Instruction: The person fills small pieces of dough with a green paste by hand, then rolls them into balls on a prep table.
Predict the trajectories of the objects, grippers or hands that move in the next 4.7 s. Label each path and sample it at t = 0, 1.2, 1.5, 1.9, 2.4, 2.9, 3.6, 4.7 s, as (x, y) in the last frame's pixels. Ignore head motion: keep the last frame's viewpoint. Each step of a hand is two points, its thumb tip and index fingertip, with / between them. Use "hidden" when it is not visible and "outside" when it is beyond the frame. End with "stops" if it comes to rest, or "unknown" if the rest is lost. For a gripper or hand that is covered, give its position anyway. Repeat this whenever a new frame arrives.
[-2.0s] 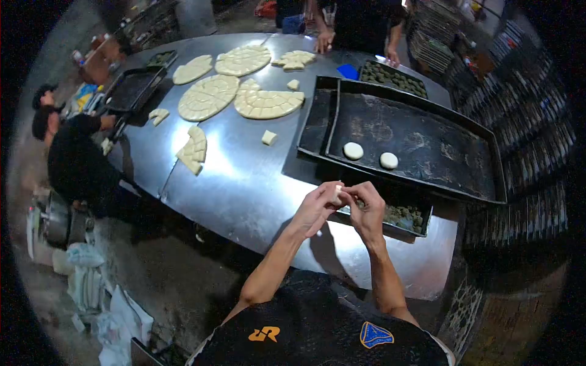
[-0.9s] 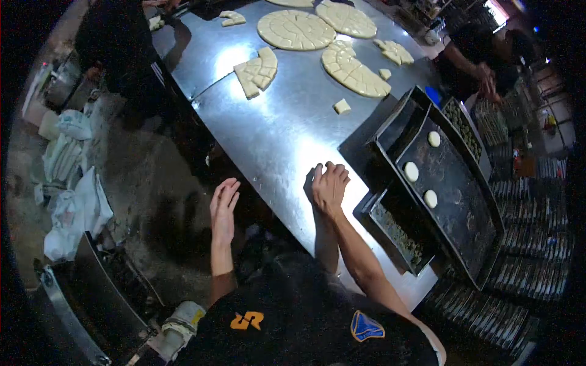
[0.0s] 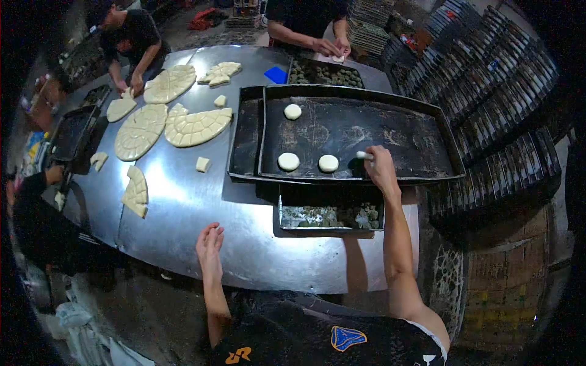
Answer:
pale dough piece: (202, 164) (285, 235) (273, 243) (282, 232) (292, 226) (296, 224) (267, 238) (230, 253)
left hand: (210, 230)/(214, 225) (289, 241)/(285, 227) (273, 242)/(276, 239) (280, 232)/(284, 228) (290, 225)/(295, 223) (292, 230)/(293, 220) (257, 235)/(265, 229) (166, 271)/(170, 264)
right hand: (365, 156)/(369, 149) (301, 208)/(291, 224) (361, 211)/(363, 209) (379, 212)/(382, 211) (300, 237)/(304, 219) (296, 233)/(292, 223) (270, 242)/(266, 234) (228, 216)/(227, 206)

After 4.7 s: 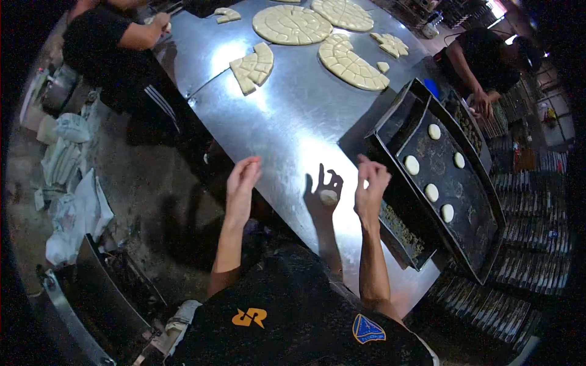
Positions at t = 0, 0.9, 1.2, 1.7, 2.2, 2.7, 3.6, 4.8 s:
pale dough piece: (328, 197) (426, 223) (468, 231) (460, 232) stops
pale dough piece: (247, 87) (265, 97) (308, 157) (383, 234) (379, 227) (394, 234) (400, 234) (347, 197)
green paste ball: hidden hidden hidden hidden (417, 246) (401, 233) (400, 233) hidden
left hand: (252, 164)/(258, 160) (264, 92)/(256, 86) (304, 152)/(302, 144) (373, 235)/(378, 221) (382, 222)/(380, 222) (395, 223)/(392, 226) (397, 230)/(402, 218) (347, 188)/(349, 185)
right hand: (358, 169)/(362, 159) (425, 230)/(428, 223) (471, 234)/(474, 232) (383, 239)/(383, 229) (417, 244)/(420, 245) (402, 240)/(408, 233) (405, 239)/(409, 230) (352, 200)/(355, 196)

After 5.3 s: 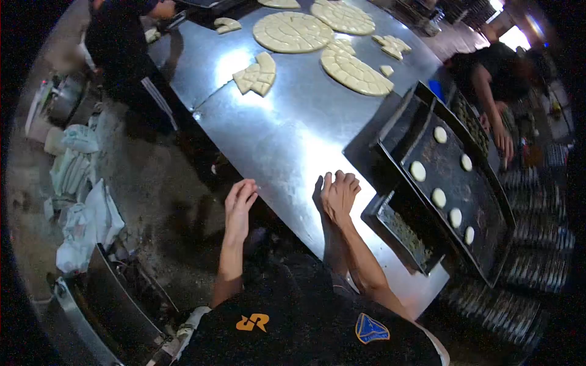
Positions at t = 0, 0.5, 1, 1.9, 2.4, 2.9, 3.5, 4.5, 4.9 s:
pale dough piece: (344, 211) (338, 214) (481, 256) (478, 250) stops
pale dough piece: (243, 86) (243, 86) (256, 95) (380, 246) (370, 237) (377, 228) (378, 223) (358, 206) (339, 205)
left hand: (248, 183)/(253, 180) (241, 93)/(239, 92) (253, 94)/(249, 90) (380, 244)/(381, 234) (373, 235)/(371, 233) (376, 222)/(374, 224) (375, 220)/(384, 212) (358, 198)/(360, 194) (335, 187)/(334, 178)
right hand: (329, 177)/(337, 177) (339, 223)/(342, 212) (480, 257)/(482, 256) (384, 251)/(385, 244) (429, 257)/(430, 255) (378, 240)/(392, 221) (385, 225)/(392, 215) (360, 215)/(367, 207) (343, 206)/(345, 203)

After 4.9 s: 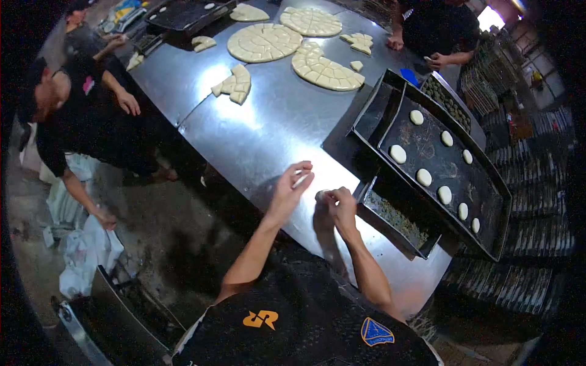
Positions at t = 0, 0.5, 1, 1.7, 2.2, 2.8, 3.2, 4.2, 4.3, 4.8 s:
pale dough piece: (323, 197) (328, 205) (334, 215) (495, 240) (488, 241) stops
pale dough piece: (238, 98) (238, 98) (230, 96) (275, 172) (277, 180) (361, 196) (377, 234) (384, 208) (379, 212) (367, 208)
green paste ball: hidden hidden hidden hidden hidden hidden hidden (381, 212) (377, 209) (366, 203)
left hand: (311, 175)/(311, 167) (237, 182)/(240, 180) (236, 99)/(226, 96) (272, 171)/(262, 161) (271, 181)/(266, 170) (354, 201)/(351, 180) (368, 240)/(371, 227) (377, 210)/(374, 209) (374, 204)/(374, 207) (362, 209)/(367, 204)
right hand: (327, 197)/(329, 194) (310, 166)/(318, 163) (337, 222)/(338, 213) (498, 238)/(502, 239) (471, 226)/(476, 221) (465, 203)/(473, 199) (394, 223)/(378, 230) (382, 222)/(389, 214) (379, 227)/(392, 205) (368, 208)/(370, 201)

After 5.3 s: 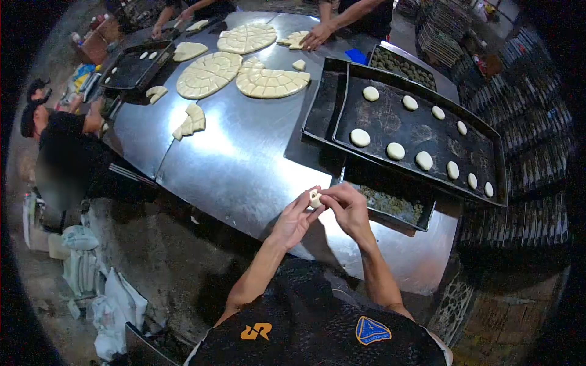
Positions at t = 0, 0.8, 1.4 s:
pale dough piece: (315, 199) (299, 195) hidden
left hand: (307, 193)/(316, 187) (292, 193)/(294, 182) (216, 226)/(217, 217)
right hand: (324, 201)/(322, 189) (298, 201)/(302, 191) (282, 187)/(292, 180)

